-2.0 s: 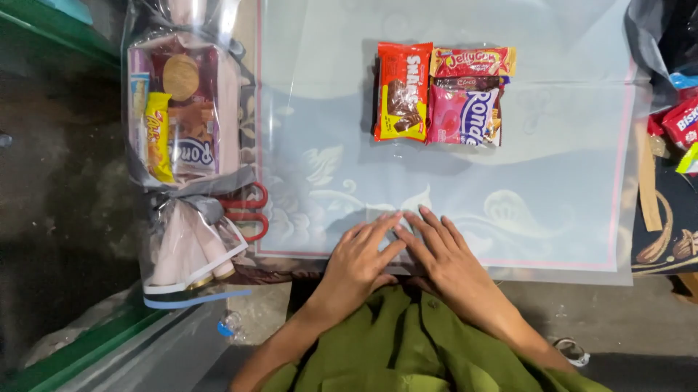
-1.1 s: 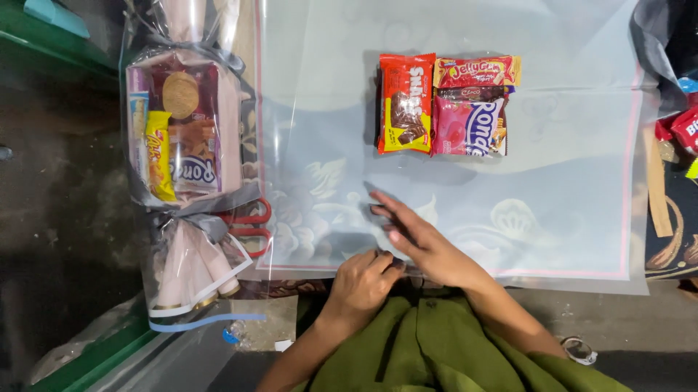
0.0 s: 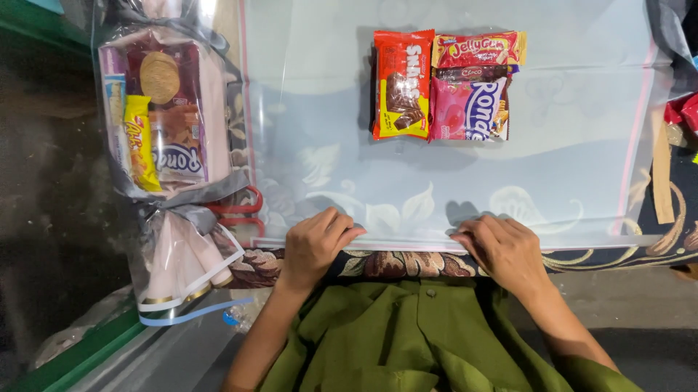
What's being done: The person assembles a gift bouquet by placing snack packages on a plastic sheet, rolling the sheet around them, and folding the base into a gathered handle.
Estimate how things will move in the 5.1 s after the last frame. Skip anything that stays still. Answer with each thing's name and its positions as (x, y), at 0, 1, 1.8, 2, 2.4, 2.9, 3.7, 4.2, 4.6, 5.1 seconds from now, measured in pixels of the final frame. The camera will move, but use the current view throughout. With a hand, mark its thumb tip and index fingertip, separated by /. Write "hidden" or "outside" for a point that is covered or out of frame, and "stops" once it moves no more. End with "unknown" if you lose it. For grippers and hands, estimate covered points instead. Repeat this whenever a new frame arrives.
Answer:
left hand: (363, 230)/(346, 230) (367, 239)/(355, 240) (367, 238)/(332, 233) (361, 228)/(323, 223) (332, 239)/(291, 235) (311, 235)/(270, 234) (366, 246)/(356, 231) (368, 219)/(355, 218) (368, 217)/(342, 205) (284, 224)/(275, 228)
right hand: (457, 233)/(465, 233) (465, 247)/(471, 243) (483, 227)/(521, 233) (480, 229)/(503, 210) (487, 221)/(518, 221) (486, 224)/(520, 225) (465, 237)/(469, 226) (479, 203)/(482, 205) (478, 199)/(485, 196) (491, 208)/(507, 209)

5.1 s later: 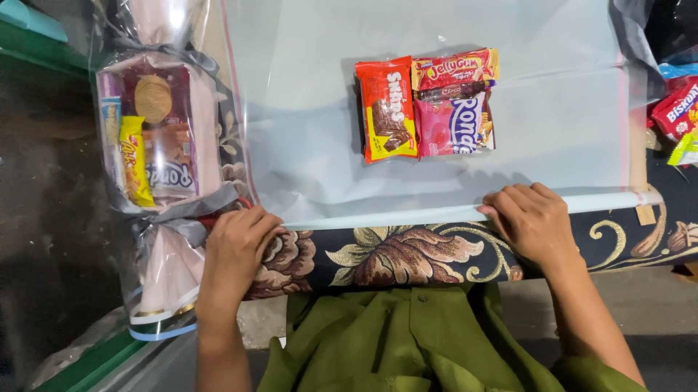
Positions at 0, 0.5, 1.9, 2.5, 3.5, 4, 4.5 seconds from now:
pale blue plastic wrapping sheet: (430, 109) (427, 113) (426, 111) (427, 105) (428, 93) (423, 98) (421, 99)
left hand: (280, 227)/(272, 230) (260, 243)/(263, 236) (373, 236)/(369, 221) (366, 207)/(346, 199) (361, 212)/(342, 203) (344, 228)/(305, 221) (288, 220)/(297, 224)
right hand: (479, 205)/(495, 206) (482, 204)/(498, 206) (448, 220)/(457, 208) (450, 199)/(456, 194) (473, 189)/(482, 190) (467, 196)/(475, 191) (467, 207)/(478, 209)

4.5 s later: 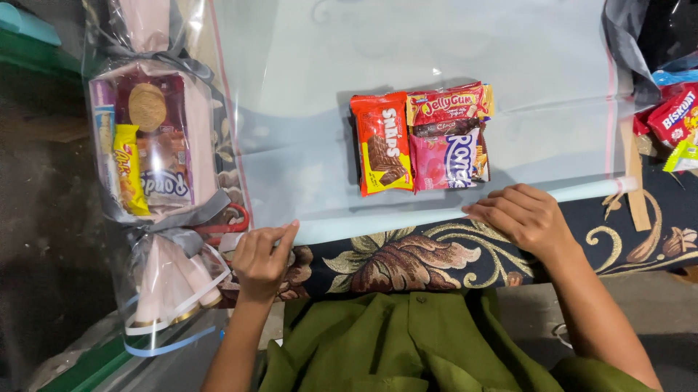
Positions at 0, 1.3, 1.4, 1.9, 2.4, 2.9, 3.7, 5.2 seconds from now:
left hand: (286, 224)/(295, 228) (343, 223)/(317, 226) (340, 217)/(313, 224) (353, 221)/(357, 218) (370, 218)/(368, 213) (365, 211)/(364, 208) (370, 218)/(362, 208) (392, 234)/(371, 203)
right hand: (465, 211)/(476, 213) (466, 201)/(473, 200) (464, 200)/(473, 201) (458, 224)/(467, 202) (471, 205)/(475, 202) (454, 208)/(461, 189) (455, 198)/(461, 200) (481, 195)/(490, 191)

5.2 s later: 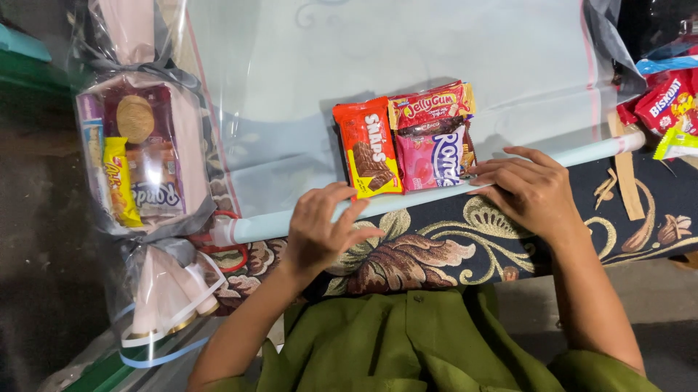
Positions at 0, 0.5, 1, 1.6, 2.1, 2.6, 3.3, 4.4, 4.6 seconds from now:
snack bundle (Snaps, JellyGum, Ronde): (406, 140) (398, 145) (393, 146) (394, 147) (396, 146) (395, 142) (400, 144) (392, 145) (392, 144)
lime green snack bar: (679, 145) (679, 145) (679, 145) (679, 145) (679, 145) (679, 145) (519, 147) (464, 148) (462, 148)
left hand: (384, 232)/(362, 201) (460, 192)/(461, 155) (453, 188)/(449, 163) (456, 189)/(444, 167) (464, 195)/(450, 163) (467, 181)/(446, 154) (466, 182)/(454, 156) (455, 180)/(451, 135) (451, 182)/(452, 127)
right hand: (470, 188)/(479, 184) (465, 198)/(474, 196) (461, 201)/(469, 196) (459, 202)/(469, 200) (462, 205)/(470, 198) (672, 170)/(697, 131) (534, 152)/(557, 117) (465, 148)/(465, 129) (460, 179)/(464, 131)

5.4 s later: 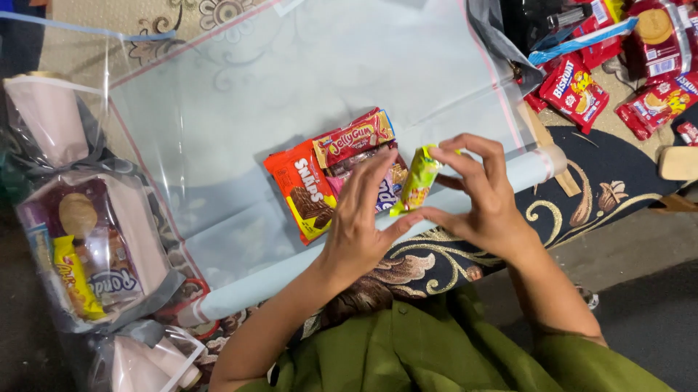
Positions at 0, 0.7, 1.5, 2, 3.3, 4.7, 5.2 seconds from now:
lime green snack bar: (418, 181) (392, 193) (396, 198) (386, 204) (368, 222) (371, 215) (378, 217)
left hand: (422, 213)/(395, 152) (404, 199)/(393, 185) (399, 200)/(398, 189) (393, 205)/(390, 183) (359, 220)/(366, 218) (392, 218)/(360, 182) (393, 228)/(366, 213)
right hand: (416, 211)/(434, 147) (392, 181)/(400, 185) (400, 200)/(398, 188) (399, 192)/(399, 185) (376, 212)/(375, 215) (375, 194)/(380, 196) (379, 196)/(382, 191)

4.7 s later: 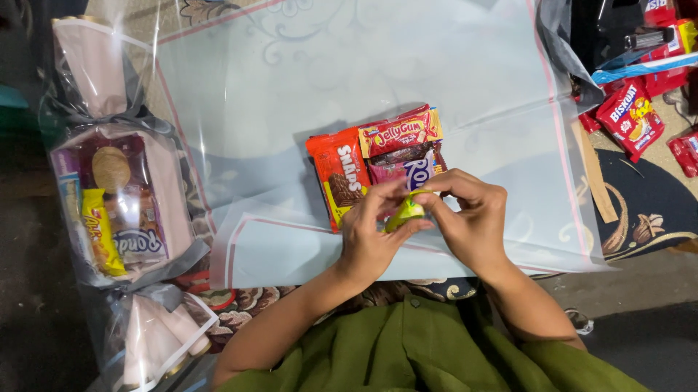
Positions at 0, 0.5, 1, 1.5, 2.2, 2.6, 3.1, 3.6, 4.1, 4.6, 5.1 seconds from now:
lime green snack bar: (406, 213) (413, 217) (397, 215) (398, 205) (476, 184) (466, 176) (439, 177) (431, 165) (428, 181) (435, 201) (402, 179)
left hand: (427, 219)/(399, 178) (426, 229)/(401, 210) (409, 214)/(371, 175) (403, 202)/(401, 184) (482, 175)/(486, 151) (466, 154)/(470, 140) (434, 148)/(473, 128) (434, 169)/(455, 146) (430, 191)/(451, 160) (450, 215)/(461, 178) (432, 179)/(424, 147)
right hand: (412, 192)/(417, 194) (416, 195)/(419, 190) (411, 200)/(390, 186) (402, 219)/(392, 210) outside/(632, 10) outside/(670, 19) (631, 49)/(607, 66) (459, 177)/(456, 202) (446, 177)/(449, 209) (452, 194)/(465, 225) (458, 179)/(436, 198)

